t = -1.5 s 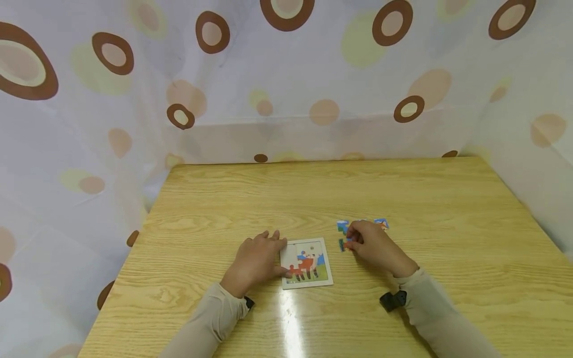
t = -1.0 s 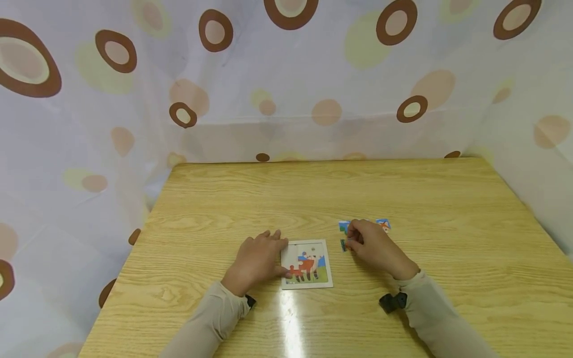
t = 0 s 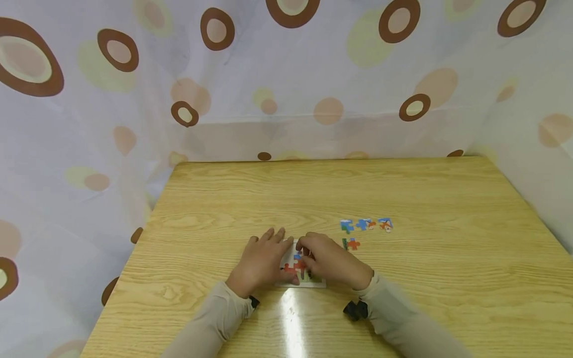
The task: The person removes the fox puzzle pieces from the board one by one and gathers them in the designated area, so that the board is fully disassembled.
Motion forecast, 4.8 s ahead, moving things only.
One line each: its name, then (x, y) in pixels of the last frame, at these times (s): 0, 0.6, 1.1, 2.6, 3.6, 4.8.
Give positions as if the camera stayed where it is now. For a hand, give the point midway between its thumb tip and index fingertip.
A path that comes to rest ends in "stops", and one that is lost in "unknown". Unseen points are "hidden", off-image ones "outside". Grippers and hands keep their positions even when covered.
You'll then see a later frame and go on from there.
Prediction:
red and blue fox body puzzle piece: (299, 262) (300, 261) (300, 260) (324, 249) (371, 244) (371, 242)
right hand: (306, 253) (305, 254) (306, 253) (330, 239) (374, 236) (373, 236)

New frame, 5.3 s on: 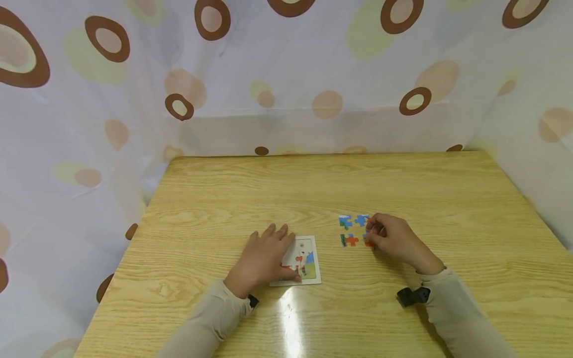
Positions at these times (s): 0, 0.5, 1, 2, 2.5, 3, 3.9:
right hand: (368, 231) (329, 236) (312, 253) (313, 255) (313, 255) (313, 253) (315, 247)

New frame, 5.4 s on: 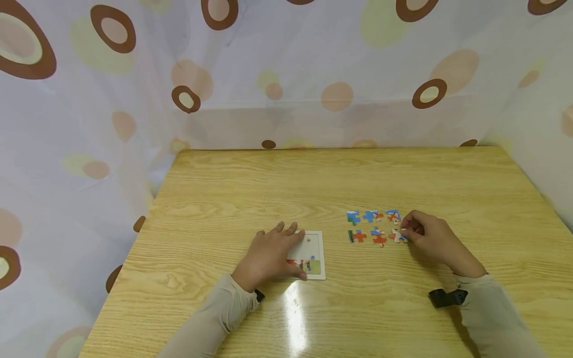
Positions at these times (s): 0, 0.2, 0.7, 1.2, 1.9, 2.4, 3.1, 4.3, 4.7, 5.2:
white square puzzle board: (300, 255) (300, 255) (300, 255) (306, 254) (321, 252) (319, 252) (319, 252) (319, 252) (319, 253) (313, 253)
green corner puzzle piece with red tab: (291, 263) (291, 263) (291, 263) (291, 263) (291, 263) (308, 264) (309, 264) (314, 265) (322, 262) (361, 252)
right hand: (402, 228) (402, 227) (400, 226) (376, 226) (343, 229) (312, 254) (311, 257) (316, 251) (325, 248) (360, 242)

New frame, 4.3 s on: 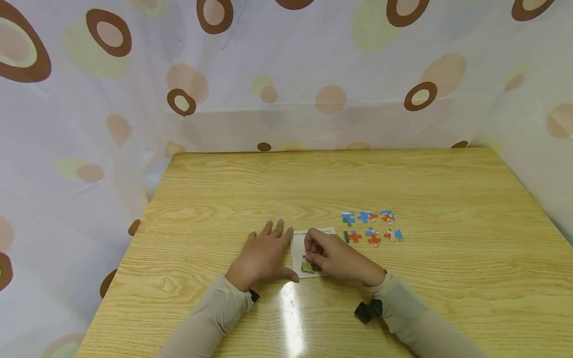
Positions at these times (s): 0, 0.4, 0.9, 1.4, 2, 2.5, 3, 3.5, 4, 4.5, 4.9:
white square puzzle board: (315, 253) (315, 253) (308, 254) (306, 253) (306, 253) (306, 254) (302, 254) stops
green corner puzzle piece with red tab: (309, 264) (317, 261) (355, 251) stops
right hand: (312, 252) (321, 248) (355, 242) (358, 247) (355, 245) (353, 246) (313, 248) (309, 256) stops

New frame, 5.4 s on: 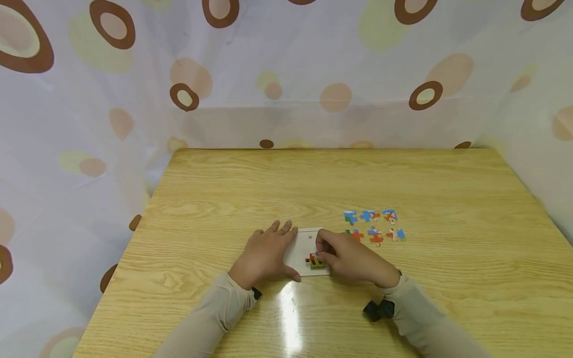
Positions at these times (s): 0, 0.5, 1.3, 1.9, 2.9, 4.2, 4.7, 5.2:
green fox legs puzzle piece: (316, 262) (347, 253) (379, 252) (378, 253) hidden (379, 253) stops
right hand: (324, 253) (354, 246) (384, 243) (382, 246) (352, 239) (321, 258) (321, 256) (325, 251)

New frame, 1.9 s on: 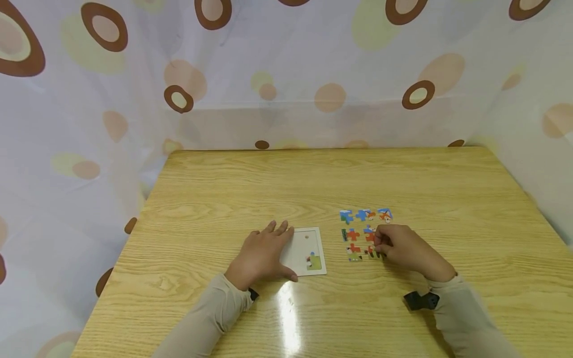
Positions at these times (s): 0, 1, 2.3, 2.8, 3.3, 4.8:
green corner puzzle piece with blue tab: (314, 262) (314, 262) (314, 262) (313, 262) (317, 259) (393, 245)
right hand: (377, 245) (348, 238) (317, 257) (317, 255) (321, 250) (392, 232)

